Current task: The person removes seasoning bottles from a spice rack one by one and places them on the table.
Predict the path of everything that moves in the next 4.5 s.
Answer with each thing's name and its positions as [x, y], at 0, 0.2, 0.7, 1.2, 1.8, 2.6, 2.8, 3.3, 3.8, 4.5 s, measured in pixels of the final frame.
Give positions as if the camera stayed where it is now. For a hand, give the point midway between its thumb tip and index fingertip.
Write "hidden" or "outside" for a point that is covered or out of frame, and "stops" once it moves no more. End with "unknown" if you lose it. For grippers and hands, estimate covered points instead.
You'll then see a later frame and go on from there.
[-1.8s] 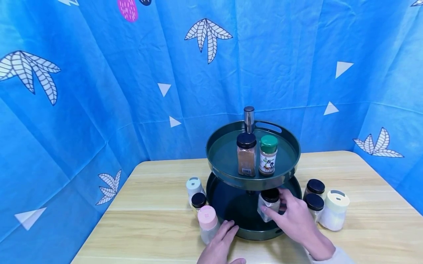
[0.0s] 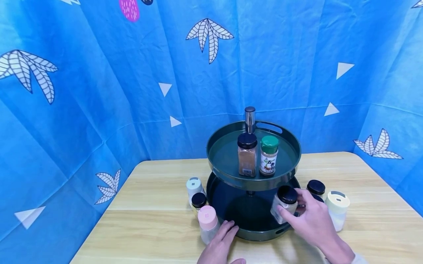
black-lidded jar of white seasoning: [284, 204] [286, 204] [290, 206] [296, 208] [304, 213] [310, 217] [313, 218] [318, 221] [322, 223] [326, 225]
right hand: [283, 200] [287, 200] [292, 201] [299, 203] [307, 207] [311, 211] [313, 212] [316, 213] [321, 215] [327, 218]

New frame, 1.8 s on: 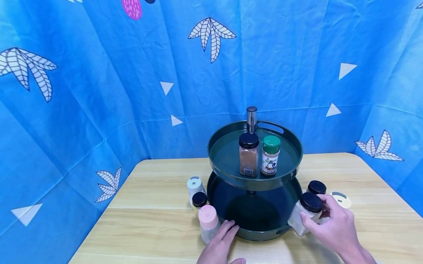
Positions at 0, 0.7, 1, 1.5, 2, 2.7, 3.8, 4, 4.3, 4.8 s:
black-lidded jar of white seasoning: [305, 214] [312, 218] [315, 219] [320, 222] [323, 224] [328, 226] stops
right hand: [308, 208] [312, 211] [314, 212] [317, 214] [322, 216] [328, 219] [327, 221] [327, 221] [327, 221] [332, 219]

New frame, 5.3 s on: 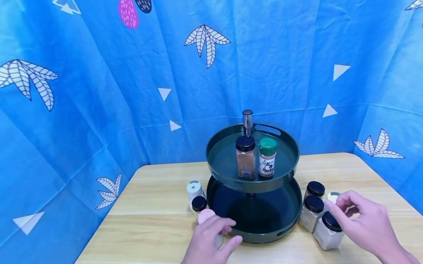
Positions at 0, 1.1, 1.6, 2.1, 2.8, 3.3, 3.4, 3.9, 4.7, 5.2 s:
black-lidded jar of brown spice: [245, 158] [245, 158] [241, 157] [241, 157] [239, 155] [236, 154] [236, 154] [230, 153] [224, 150] [219, 148]
left hand: [238, 231] [237, 152] [239, 148] [239, 147] [236, 145] [234, 144] [233, 144] [227, 143] [220, 139] [215, 138]
right hand: [330, 206] [275, 170] [270, 178] stops

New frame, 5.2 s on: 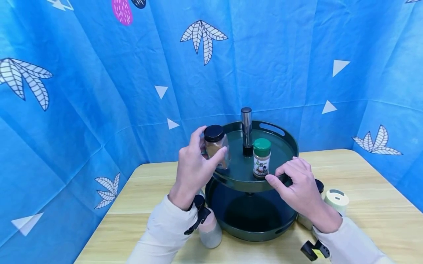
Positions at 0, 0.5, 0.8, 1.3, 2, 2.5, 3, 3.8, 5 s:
black-lidded jar of brown spice: [217, 147] [212, 146] [209, 147] [201, 150] [192, 153] [186, 157] [182, 162] [177, 171] [174, 182]
left hand: [212, 138] [208, 137] [203, 138] [196, 141] [186, 145] [180, 150] [176, 155] [171, 163] [168, 174]

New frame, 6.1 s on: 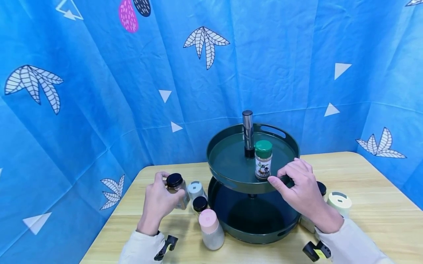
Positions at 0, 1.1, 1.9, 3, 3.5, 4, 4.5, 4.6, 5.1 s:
black-lidded jar of brown spice: [177, 191] [180, 201] [182, 206] [183, 209] stops
left hand: [172, 184] [176, 195] [177, 200] [179, 204] [179, 204] [179, 207] [180, 205] [180, 203] [197, 174]

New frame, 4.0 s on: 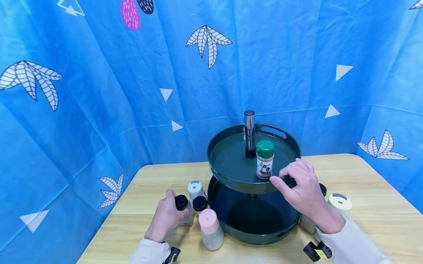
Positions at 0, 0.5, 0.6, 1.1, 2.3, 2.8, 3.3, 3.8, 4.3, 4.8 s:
green-capped labeled seasoning bottle: [265, 161] [265, 161] [265, 161] [265, 161] [266, 160] [266, 160] [261, 159] [255, 158] [249, 156] [244, 156]
left hand: [178, 206] [179, 205] [180, 202] [198, 173] [268, 152] [267, 151] [262, 150] [256, 148] [249, 147] [245, 147]

